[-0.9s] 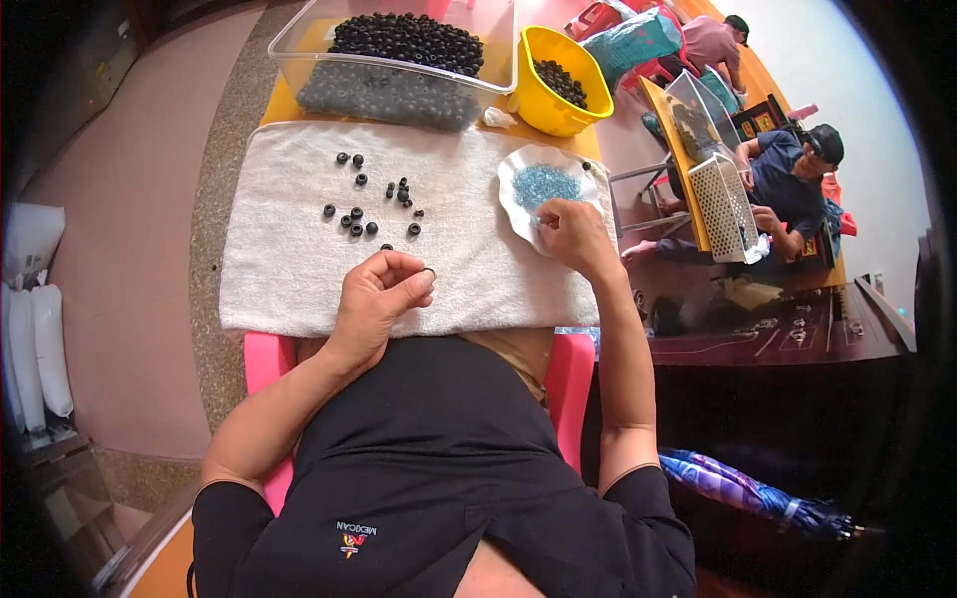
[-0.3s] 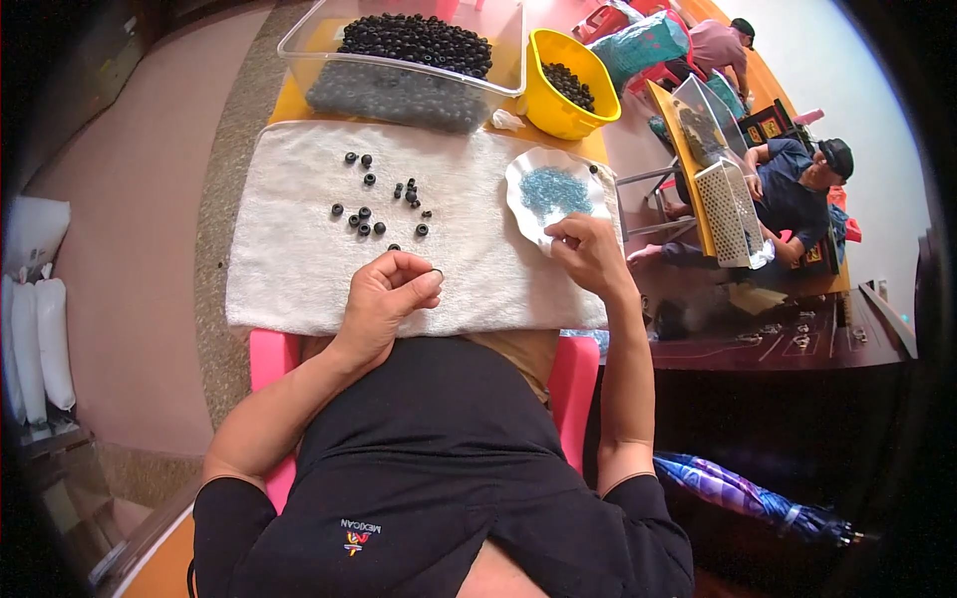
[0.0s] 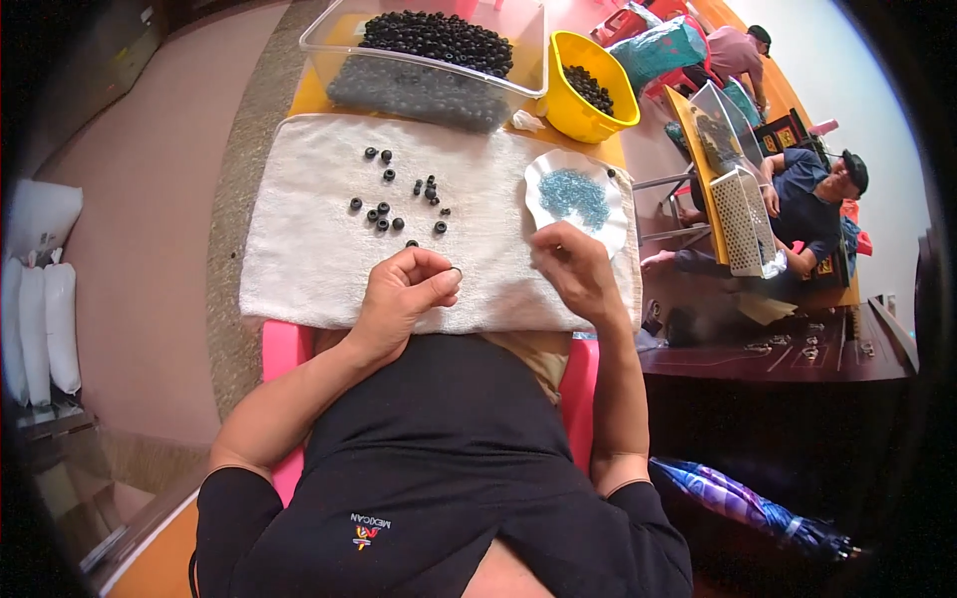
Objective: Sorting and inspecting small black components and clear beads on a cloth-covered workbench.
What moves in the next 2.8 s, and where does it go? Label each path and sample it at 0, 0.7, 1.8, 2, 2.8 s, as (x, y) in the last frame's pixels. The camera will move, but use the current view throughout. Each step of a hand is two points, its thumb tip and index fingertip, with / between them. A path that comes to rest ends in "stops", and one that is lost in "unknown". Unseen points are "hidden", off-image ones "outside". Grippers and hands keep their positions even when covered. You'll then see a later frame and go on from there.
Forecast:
tiny clear blue bead: hidden (476, 285) (468, 278) (463, 270) hidden
left hand: (452, 275)/(450, 269) (465, 293)/(466, 286) (457, 283)/(461, 277) (451, 275)/(455, 270) (455, 276)/(454, 271)
right hand: (538, 258)/(534, 245) (483, 292)/(481, 283) (471, 294)/(469, 278) (469, 296)/(464, 273) (457, 220)/(455, 213)

